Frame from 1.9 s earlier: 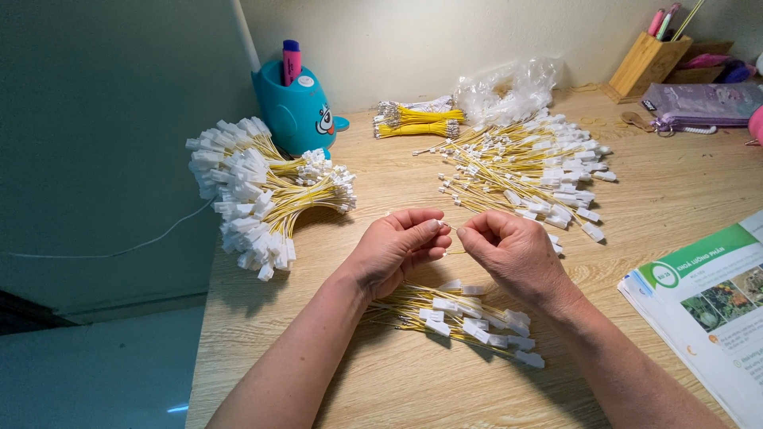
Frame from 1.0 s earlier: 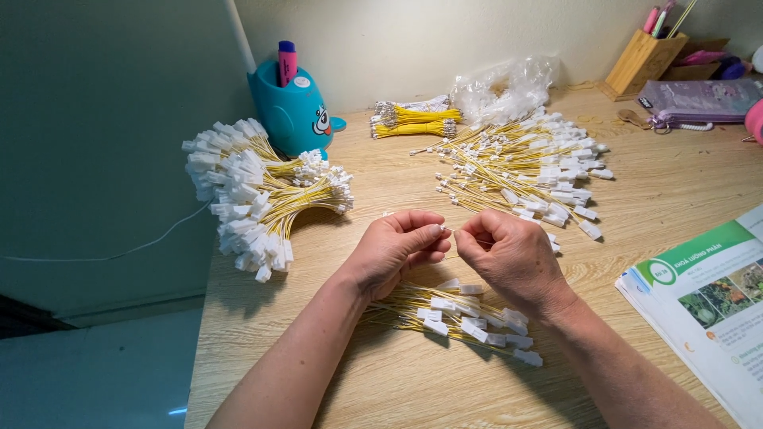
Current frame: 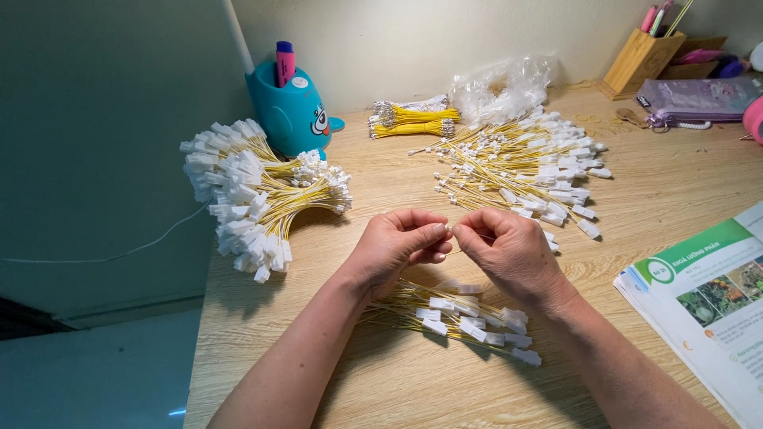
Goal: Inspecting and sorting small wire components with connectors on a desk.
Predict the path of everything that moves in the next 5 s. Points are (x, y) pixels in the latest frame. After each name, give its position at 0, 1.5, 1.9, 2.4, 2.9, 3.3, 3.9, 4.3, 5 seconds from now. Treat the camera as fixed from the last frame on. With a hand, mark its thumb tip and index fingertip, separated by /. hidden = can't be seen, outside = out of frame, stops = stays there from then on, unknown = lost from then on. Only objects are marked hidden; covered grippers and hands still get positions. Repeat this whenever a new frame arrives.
yellow wire pair with white plug: (454, 230) (453, 229) (453, 228) (454, 230) (454, 232) (453, 233) (453, 230) (454, 229) (467, 212)
tiny white connector housing: (448, 226) (439, 225) (439, 224) (440, 227) (441, 230) (442, 231) (442, 228) (446, 227) (442, 207)
left hand: (443, 227)/(443, 222) (435, 222)/(436, 219) (435, 225)/(436, 216) (436, 228)/(434, 215) (436, 229)/(435, 213) (438, 231)/(437, 214) (439, 228)/(439, 213) (440, 227)/(445, 220) (421, 207)/(426, 199)
right hand: (457, 230)/(454, 232) (453, 231)/(460, 235) (456, 229)/(463, 235) (457, 229)/(465, 236) (458, 232)/(465, 238) (455, 234)/(461, 238) (453, 231)/(460, 236) (455, 230)/(463, 235) (473, 216)/(471, 214)

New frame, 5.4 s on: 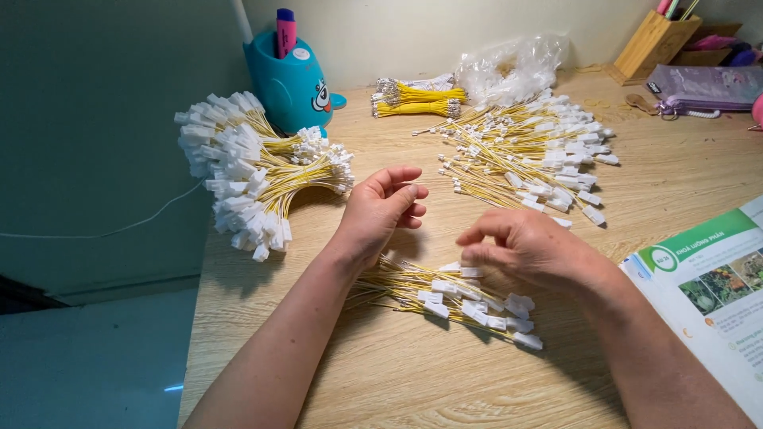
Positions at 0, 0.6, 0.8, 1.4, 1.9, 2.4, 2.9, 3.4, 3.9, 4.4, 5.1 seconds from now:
yellow wire pair with white plug: hidden (440, 274) (441, 276) (472, 217) (465, 200) (451, 205) (451, 201) (468, 220) (457, 198) (459, 203) (452, 211)
left hand: (416, 188)/(418, 172) (447, 226)/(455, 215) (449, 227)/(456, 217) (426, 187)/(431, 196) (419, 181)/(403, 176) (467, 204)/(461, 215) (413, 173)/(414, 186) (440, 187)/(442, 194) (454, 199)/(454, 197) (443, 194)/(444, 196) (445, 196)/(443, 199)
right hand: (461, 251)/(459, 250) (462, 287)/(478, 281) (465, 289)/(479, 283) (512, 229)/(508, 232) (513, 218)/(511, 220) (470, 222)/(472, 214) (486, 225)/(486, 219) (463, 204)/(460, 190) (456, 201)/(457, 204) (461, 203)/(462, 209) (454, 205)/(454, 208)

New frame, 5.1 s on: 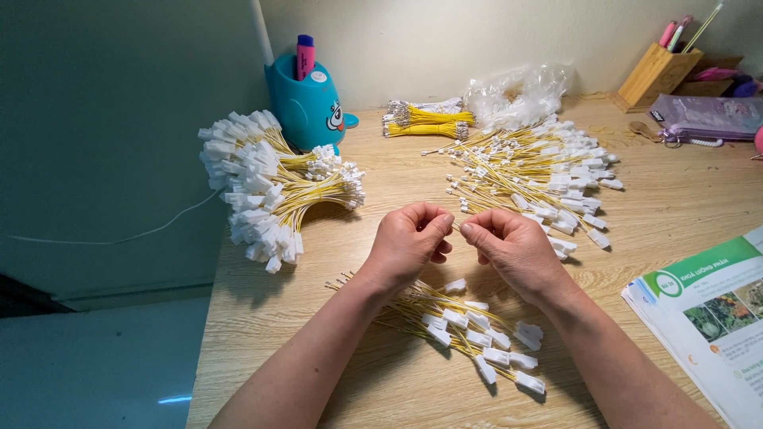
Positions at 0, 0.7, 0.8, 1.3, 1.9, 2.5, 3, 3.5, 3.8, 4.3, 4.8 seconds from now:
tiny white connector housing: hidden hidden hidden hidden (443, 220) (446, 227) (446, 229) (448, 235) (449, 235) (454, 226) (457, 226)
left hand: (452, 216)/(451, 218) (396, 214)/(395, 208) (402, 215)/(397, 206) (400, 215)/(398, 215) (443, 223)/(442, 215) (444, 228)/(448, 220) (443, 231)/(448, 222) (448, 236)/(450, 227) (447, 234)/(449, 226) (453, 227)/(453, 220) (454, 223)/(457, 219)
right hand: (461, 225)/(461, 227) (458, 234)/(458, 234) (455, 234)/(456, 235) (452, 238)/(453, 240) (467, 231)/(469, 232) (468, 232)/(471, 232) (467, 232)/(470, 234) (468, 236)/(472, 238) (464, 234)/(467, 238) (463, 229)/(467, 231) (465, 227)/(470, 230)

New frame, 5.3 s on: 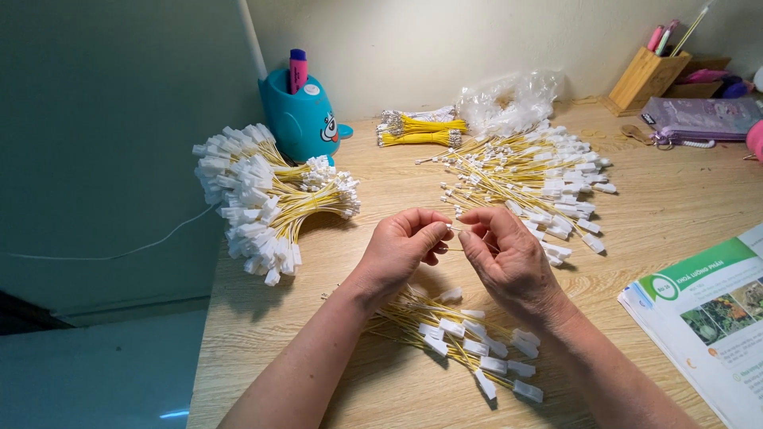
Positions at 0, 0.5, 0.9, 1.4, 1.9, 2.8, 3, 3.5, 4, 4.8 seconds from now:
yellow wire pair with white plug: (460, 235) (460, 227) (458, 228) (459, 231) (461, 235) (461, 232) (464, 231) (462, 229) (490, 225) (499, 235)
yellow wire pair with white plug: hidden hidden hidden hidden hidden hidden hidden hidden (421, 302) (435, 287)
left hand: (447, 225)/(448, 222) (435, 223)/(439, 223) (438, 223)/(443, 223) (442, 227)/(446, 226) (446, 230)/(449, 229) (451, 229)/(453, 227) (453, 227)/(456, 226) (446, 226)/(447, 222) (417, 214)/(420, 200) (445, 250)/(449, 246)
right hand: (462, 233)/(462, 221) (467, 232)/(462, 228) (460, 233)/(461, 234) (459, 234)/(467, 239) (460, 238)/(469, 244) (462, 234)/(468, 242) (464, 231)/(472, 242) (456, 238)/(465, 236) (493, 225)/(503, 215) (464, 283)/(463, 273)

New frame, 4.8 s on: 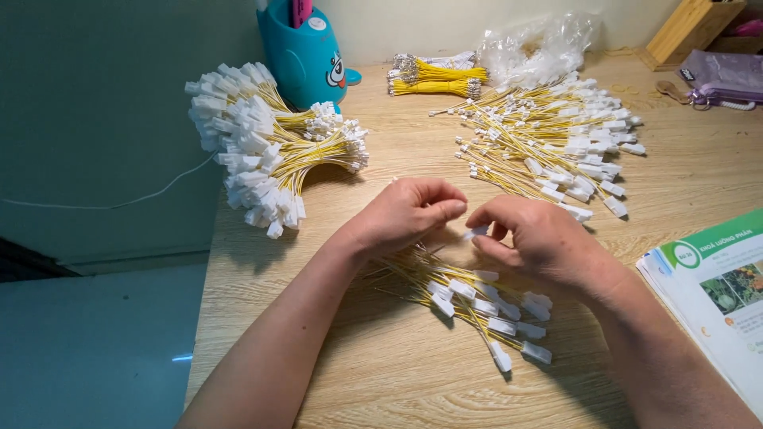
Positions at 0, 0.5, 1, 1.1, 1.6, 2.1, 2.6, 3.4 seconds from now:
yellow wire pair with white plug: (446, 245) (493, 183) (478, 195) (483, 199) (468, 188) (470, 208) (457, 205) (450, 204)
left hand: (459, 206)/(464, 202) (460, 239)/(459, 221) (487, 194)/(481, 173) (491, 203)/(491, 194) (425, 186)/(426, 189) (428, 199)/(427, 201) (444, 200)/(443, 197) (443, 197)/(442, 197)
right hand: (478, 241)/(478, 232) (560, 174)/(556, 167) (507, 200)/(505, 193) (499, 206)/(496, 196) (523, 198)/(522, 195) (508, 201)/(505, 200) (465, 200)/(463, 202) (459, 204)/(459, 202)

